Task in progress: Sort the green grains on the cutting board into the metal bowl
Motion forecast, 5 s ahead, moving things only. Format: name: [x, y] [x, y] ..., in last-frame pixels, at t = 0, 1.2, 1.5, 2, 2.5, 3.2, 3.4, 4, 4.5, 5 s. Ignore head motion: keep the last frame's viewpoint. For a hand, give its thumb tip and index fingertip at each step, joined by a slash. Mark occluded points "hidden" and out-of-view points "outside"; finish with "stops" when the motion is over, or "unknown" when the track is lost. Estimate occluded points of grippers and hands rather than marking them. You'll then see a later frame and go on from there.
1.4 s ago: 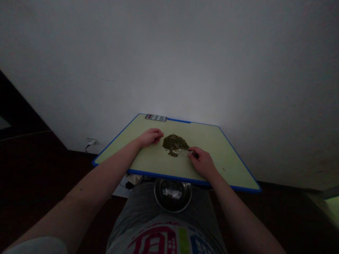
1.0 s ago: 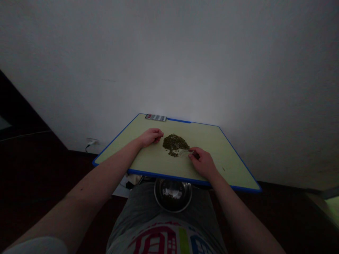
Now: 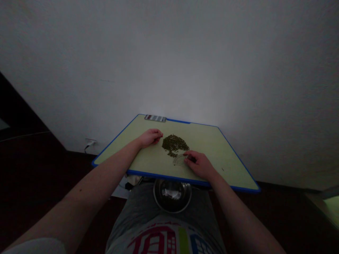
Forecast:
clear plastic protractor: [181, 159] [180, 168] [180, 170] [181, 170] [182, 171] [184, 155] [185, 155] [182, 159] [178, 163] [179, 169]
right hand: [187, 160]/[184, 156] [185, 166]/[181, 161] [185, 168]/[181, 163] [186, 169]/[182, 165] [187, 170]/[183, 166] [190, 157]/[189, 154] [189, 157]/[188, 154] [188, 160]/[186, 157] [184, 163]/[180, 157] [185, 168]/[180, 162]

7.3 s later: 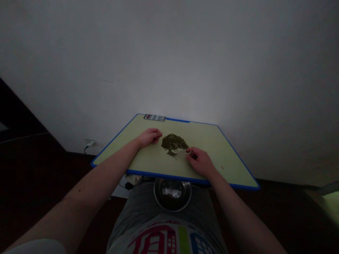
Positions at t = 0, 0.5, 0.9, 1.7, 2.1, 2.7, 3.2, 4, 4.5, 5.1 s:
clear plastic protractor: [182, 155] [181, 159] [179, 166] [180, 169] [180, 163] [181, 156] [178, 164] [179, 169] [179, 166] [180, 158]
right hand: [188, 156]/[186, 153] [187, 160]/[185, 156] [185, 165]/[182, 160] [185, 169]/[182, 165] [186, 164]/[183, 160] [188, 158]/[185, 154] [184, 164]/[180, 158] [185, 168]/[181, 163] [185, 167]/[181, 162] [186, 160]/[184, 156]

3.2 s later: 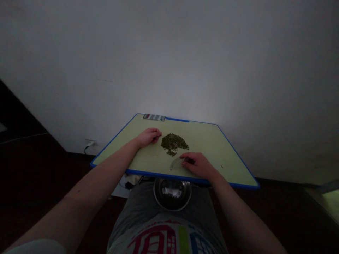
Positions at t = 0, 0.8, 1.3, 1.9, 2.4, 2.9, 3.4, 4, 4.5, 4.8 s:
clear plastic protractor: [178, 164] [179, 168] [179, 166] [179, 158] [180, 154] [183, 152] [185, 152] [186, 151] [185, 153] [184, 155]
right hand: [184, 164]/[180, 158] [184, 167]/[180, 163] [185, 166]/[181, 162] [186, 160]/[184, 156] [186, 157]/[185, 154] [187, 155]/[186, 152] [190, 154]/[189, 152] [191, 153]/[190, 151] [190, 155]/[190, 152] [189, 156]/[188, 153]

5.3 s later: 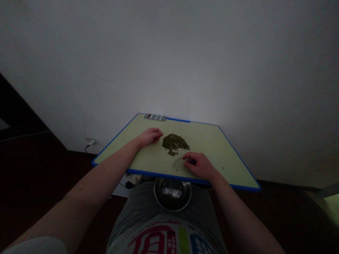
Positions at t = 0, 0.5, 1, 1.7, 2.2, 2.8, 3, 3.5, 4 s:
clear plastic protractor: [180, 164] [181, 169] [181, 167] [182, 154] [181, 153] [178, 156] [179, 157] [182, 160] [179, 167]
right hand: [186, 164]/[183, 160] [187, 169]/[184, 166] [187, 168]/[185, 165] [187, 156]/[185, 153] [187, 155]/[185, 152] [185, 157]/[182, 153] [185, 159]/[182, 154] [188, 160]/[186, 157] [185, 166]/[182, 163]

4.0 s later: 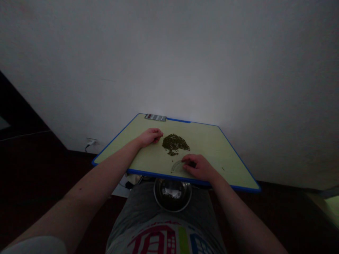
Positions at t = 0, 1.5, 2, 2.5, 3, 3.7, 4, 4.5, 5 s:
clear plastic protractor: [179, 167] [181, 156] [178, 164] [179, 169] [180, 170] [185, 153] stops
right hand: [185, 167]/[182, 163] [186, 156]/[184, 152] [183, 163]/[179, 158] [186, 170]/[183, 165] [185, 170]/[183, 166] [190, 156]/[190, 154] stops

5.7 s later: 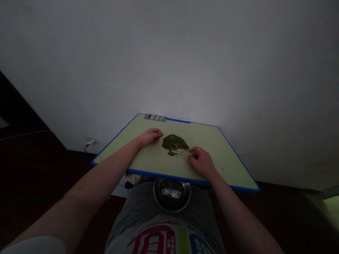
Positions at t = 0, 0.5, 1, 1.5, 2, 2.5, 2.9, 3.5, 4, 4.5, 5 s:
clear plastic protractor: [185, 152] [184, 154] [184, 152] [184, 151] [183, 152] [183, 153] [183, 153] [183, 154] [182, 155] [180, 156] [175, 151]
right hand: [191, 156]/[190, 153] [189, 157]/[188, 155] [190, 155]/[189, 153] [190, 154]/[189, 151] [189, 155]/[187, 152] [188, 156]/[188, 153] [189, 157]/[187, 154] [188, 157]/[187, 154] [188, 159]/[187, 156] [185, 158]/[183, 154] [177, 153]/[175, 148]

